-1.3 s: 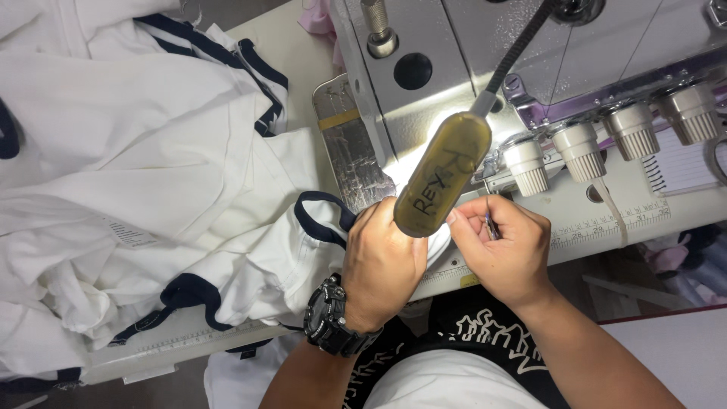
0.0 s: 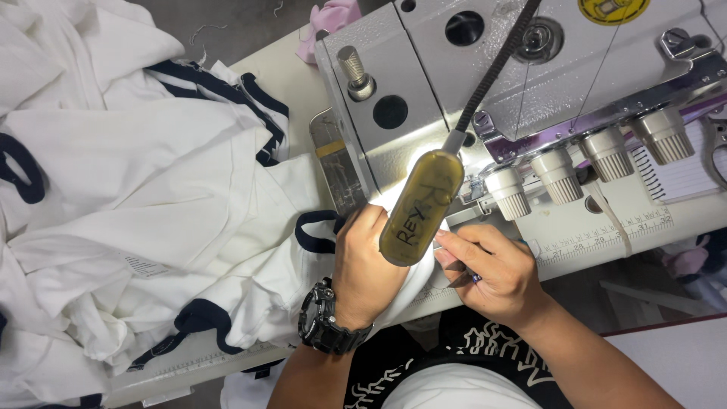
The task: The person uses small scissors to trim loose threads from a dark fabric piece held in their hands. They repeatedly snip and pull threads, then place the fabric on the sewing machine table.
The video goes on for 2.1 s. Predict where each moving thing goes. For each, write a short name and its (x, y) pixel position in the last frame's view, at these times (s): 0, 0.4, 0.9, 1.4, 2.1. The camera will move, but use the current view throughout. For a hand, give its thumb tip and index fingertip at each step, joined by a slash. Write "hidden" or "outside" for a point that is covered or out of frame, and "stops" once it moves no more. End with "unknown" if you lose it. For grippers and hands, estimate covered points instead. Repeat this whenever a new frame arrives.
white shirt with navy trim: (290, 273) (295, 269) (293, 284) (297, 288) (308, 284)
small thread snips: (466, 278) (463, 276) (478, 274) (489, 269) (469, 309)
left hand: (401, 226)/(394, 239) (390, 224)/(391, 233) (415, 242)/(398, 236) (401, 267)/(411, 256) (357, 289)/(367, 291)
right hand: (444, 247)/(437, 237) (445, 246)/(437, 234) (444, 253)/(438, 239) (457, 250)/(456, 241) (444, 296)/(435, 284)

